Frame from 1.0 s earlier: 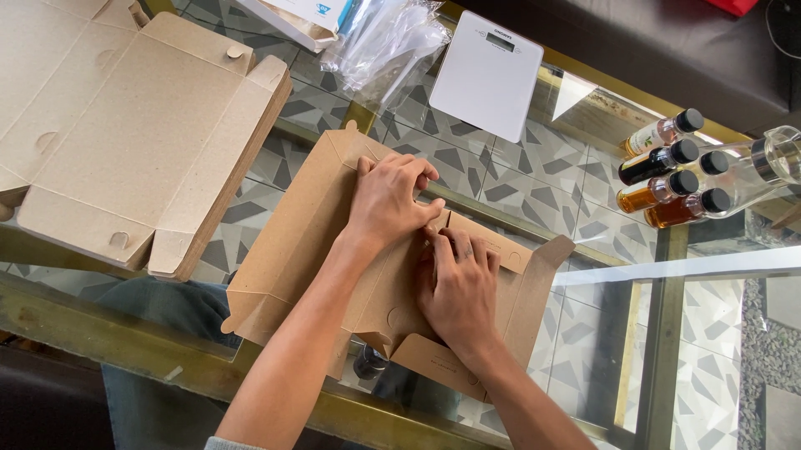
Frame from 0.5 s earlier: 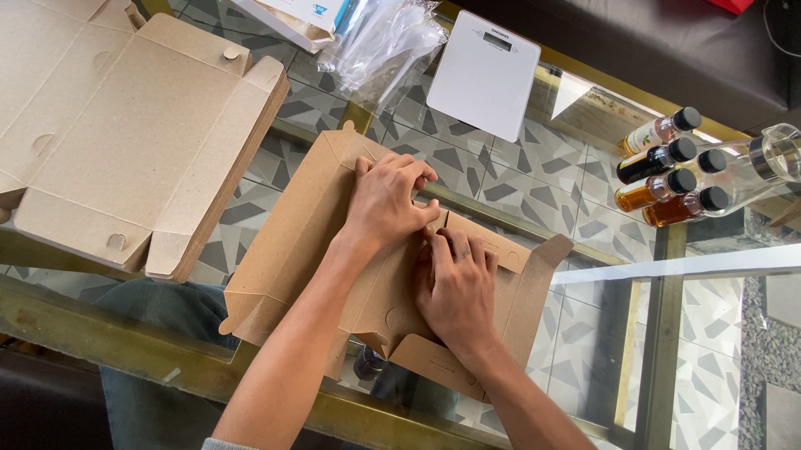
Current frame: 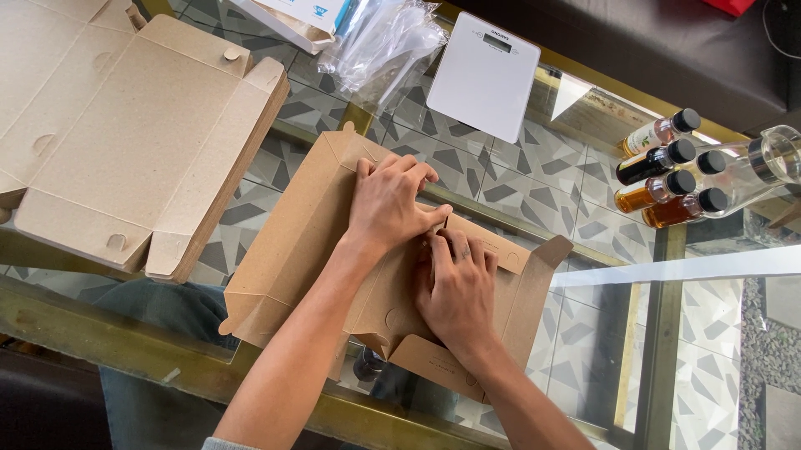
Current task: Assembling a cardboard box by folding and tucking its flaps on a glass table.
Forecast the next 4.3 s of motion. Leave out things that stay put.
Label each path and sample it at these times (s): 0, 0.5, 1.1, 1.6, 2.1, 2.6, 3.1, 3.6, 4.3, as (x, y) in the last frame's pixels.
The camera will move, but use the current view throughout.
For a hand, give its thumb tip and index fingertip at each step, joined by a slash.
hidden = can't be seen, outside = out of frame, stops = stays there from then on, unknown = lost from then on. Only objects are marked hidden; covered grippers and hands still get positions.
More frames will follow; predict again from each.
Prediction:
left hand: (447, 208)/(433, 182) (434, 207)/(433, 186) (450, 208)/(432, 181) (444, 205)/(434, 182) (420, 202)/(432, 189) (438, 208)/(437, 186) (438, 210)/(438, 186) (430, 208)/(435, 186) (444, 204)/(437, 185)

